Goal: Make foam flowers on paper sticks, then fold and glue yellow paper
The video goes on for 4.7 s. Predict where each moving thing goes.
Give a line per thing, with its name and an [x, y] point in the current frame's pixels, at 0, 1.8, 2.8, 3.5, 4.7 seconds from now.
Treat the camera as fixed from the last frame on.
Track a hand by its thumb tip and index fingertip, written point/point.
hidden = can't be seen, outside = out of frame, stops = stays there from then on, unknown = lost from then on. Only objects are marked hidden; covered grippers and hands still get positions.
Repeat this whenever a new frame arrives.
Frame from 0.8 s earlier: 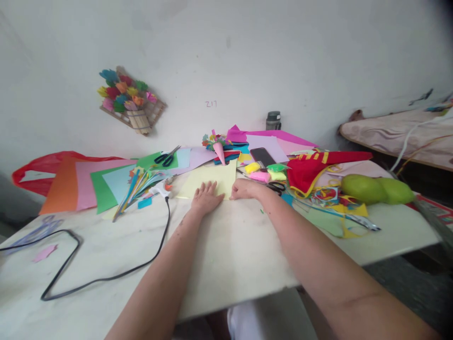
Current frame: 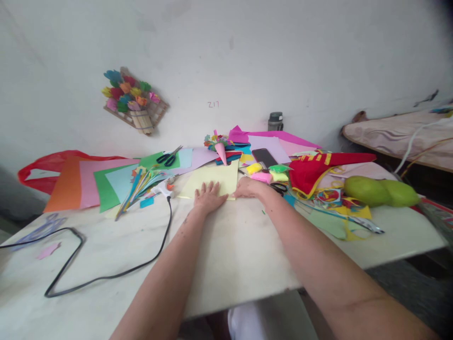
left hand: [227, 194]/[218, 182] [201, 182]/[195, 170] [214, 199]/[214, 196] [215, 200]/[216, 197] [217, 196]/[216, 198]
right hand: [232, 196]/[237, 196] [219, 200]/[222, 199] [228, 196]/[225, 198] stops

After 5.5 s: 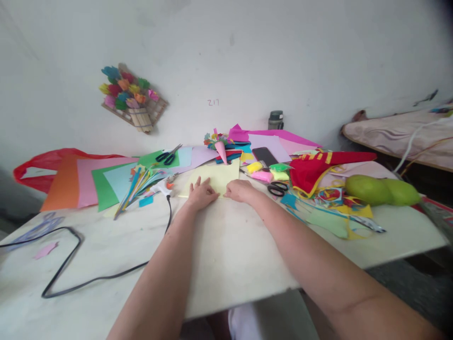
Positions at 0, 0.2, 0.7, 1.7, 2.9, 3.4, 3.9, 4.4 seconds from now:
left hand: [219, 196]/[215, 198] [223, 197]/[215, 198] [223, 197]/[215, 198] [222, 196]/[214, 198] [210, 195]/[208, 197] [209, 194]/[206, 197] [208, 194]/[204, 198] [206, 193]/[201, 197]
right hand: [225, 195]/[229, 194] [225, 195]/[229, 194] [230, 196]/[236, 196] [236, 198]/[242, 193] [216, 195]/[216, 197] [215, 195]/[213, 196] [212, 199]/[215, 202] [210, 204]/[207, 196]

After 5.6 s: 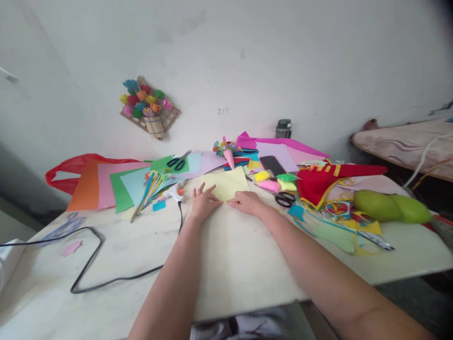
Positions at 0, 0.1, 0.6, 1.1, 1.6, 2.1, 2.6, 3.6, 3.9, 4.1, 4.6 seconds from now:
left hand: [221, 203]/[219, 204] [223, 202]/[222, 204] [216, 204]/[214, 203] [214, 203]/[214, 202] [215, 204]/[214, 204] [213, 204]/[212, 206] [211, 205]/[210, 205] [210, 203]/[207, 207] [210, 203]/[208, 197] [213, 204]/[210, 195] [215, 204]/[207, 195]
right hand: [230, 203]/[233, 206] [232, 201]/[230, 201] [229, 202]/[224, 200] [222, 201]/[223, 202] [221, 202]/[223, 203] [220, 202]/[221, 202] [217, 203]/[220, 204] [216, 203]/[222, 204] stops

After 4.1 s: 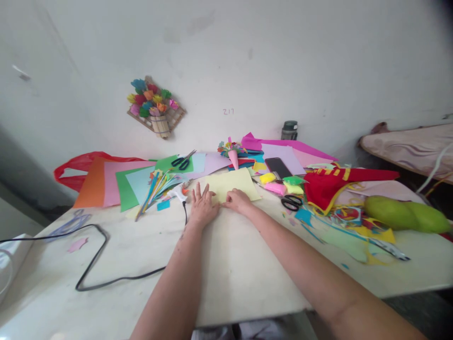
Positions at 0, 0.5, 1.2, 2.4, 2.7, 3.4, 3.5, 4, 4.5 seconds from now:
left hand: [217, 205]/[214, 196] [219, 205]/[211, 196] [209, 206]/[206, 206] [208, 209]/[204, 209] [206, 207]/[204, 208] [207, 205]/[202, 205] [207, 206]/[201, 199] [210, 203]/[203, 189] [200, 202]/[197, 187]
right hand: [221, 204]/[227, 203] [223, 204]/[227, 203] [223, 204]/[229, 204] [213, 206]/[215, 206] [213, 206]/[216, 206] [214, 204]/[216, 202] [213, 204]/[214, 197] [213, 203]/[210, 192] [215, 203]/[213, 192]

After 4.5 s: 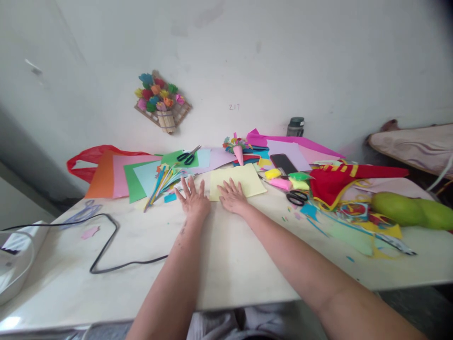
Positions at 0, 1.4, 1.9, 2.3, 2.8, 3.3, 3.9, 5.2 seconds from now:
left hand: [206, 195]/[203, 181] [221, 196]/[216, 184] [214, 196]/[209, 184] [209, 194]/[203, 184] [238, 202]/[232, 194] [242, 207]/[235, 195] [245, 206]/[233, 194] [228, 194]/[229, 196]

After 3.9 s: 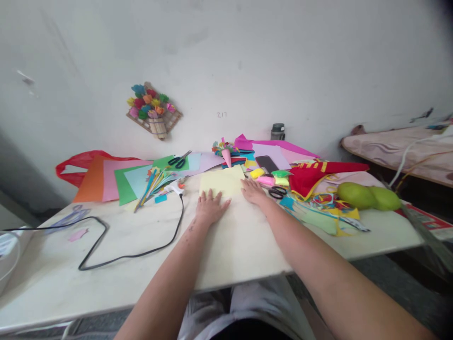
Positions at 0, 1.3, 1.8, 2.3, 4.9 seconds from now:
pale yellow paper sheet: [219, 183] [220, 182] [220, 182] [218, 176] [213, 194]
white hot glue gun: [175, 187] [175, 187] [175, 187] [175, 187] [229, 167]
left hand: [230, 202]/[221, 192] [215, 192]/[216, 194] unknown
right hand: [242, 188]/[242, 180] [232, 193]/[232, 195] [223, 195]/[224, 198] [214, 197]/[215, 203] [223, 177]/[225, 178]

